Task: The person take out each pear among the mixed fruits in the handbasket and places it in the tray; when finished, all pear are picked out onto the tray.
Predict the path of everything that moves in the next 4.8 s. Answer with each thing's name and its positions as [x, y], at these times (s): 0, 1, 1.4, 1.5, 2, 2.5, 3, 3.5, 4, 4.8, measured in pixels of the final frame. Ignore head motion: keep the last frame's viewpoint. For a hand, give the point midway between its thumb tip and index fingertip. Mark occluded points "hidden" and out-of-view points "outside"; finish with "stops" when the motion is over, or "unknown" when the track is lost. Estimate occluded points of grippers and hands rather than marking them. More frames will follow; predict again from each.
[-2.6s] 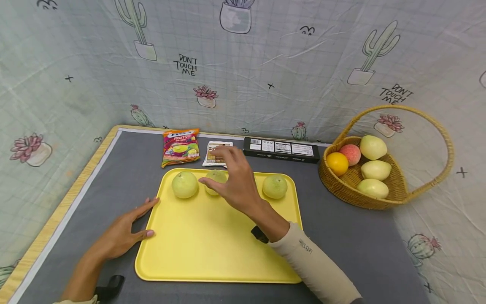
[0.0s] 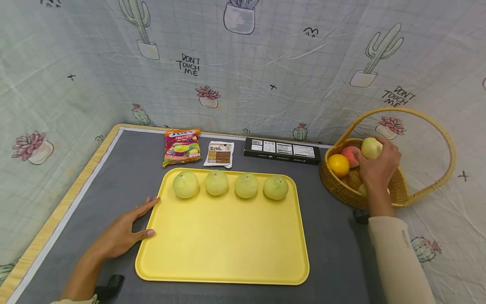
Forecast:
pale green pear: [372, 149] [372, 148] [373, 147] [374, 145] [368, 144] [354, 145] [337, 155] [318, 176] [301, 195] [284, 217]
right hand: [365, 142] [371, 144] [373, 143] [373, 142] [366, 140] [351, 141] [335, 154] [317, 175] [299, 196] [280, 216]

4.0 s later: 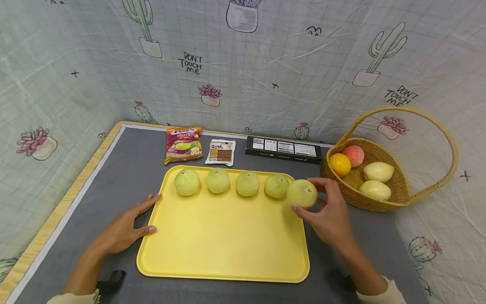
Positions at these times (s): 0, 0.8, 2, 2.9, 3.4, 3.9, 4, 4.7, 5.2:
pale green pear: [302, 194] [284, 215] stops
right hand: [300, 195] [281, 215] [294, 205] [351, 170] [371, 162] [380, 159] stops

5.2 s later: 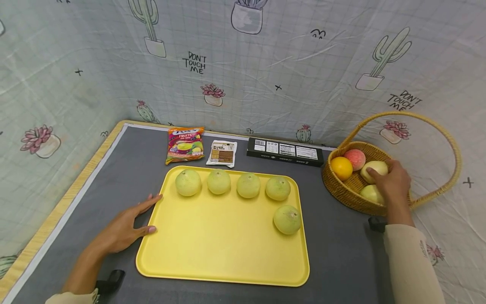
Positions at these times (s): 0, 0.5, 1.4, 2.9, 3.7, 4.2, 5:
pale green pear: [374, 171] [374, 172] [366, 159] [277, 194] [256, 210] stops
right hand: [381, 164] [377, 165] [367, 154] [275, 195] [251, 212] [251, 213] [262, 211]

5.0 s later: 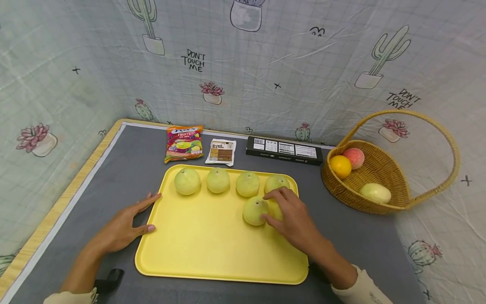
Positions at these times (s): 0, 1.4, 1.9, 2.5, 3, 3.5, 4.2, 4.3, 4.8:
pale green pear: [375, 193] [375, 193] [374, 192] [365, 185] [362, 181] [367, 176] [357, 165] [349, 166] [321, 170]
right hand: [261, 209] [363, 181] [374, 180] [364, 180] [360, 179] [366, 173] [355, 162] [346, 163] [319, 168]

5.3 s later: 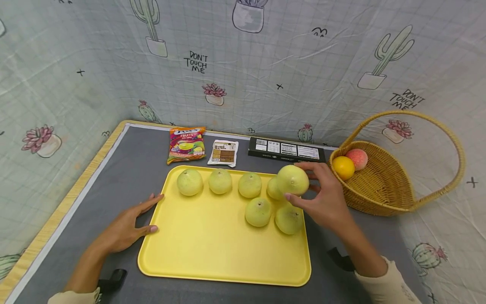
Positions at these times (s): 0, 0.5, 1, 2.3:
pale green pear: [292, 181] [259, 193] [236, 201] hidden
right hand: [289, 181] [255, 193] [231, 203] unknown

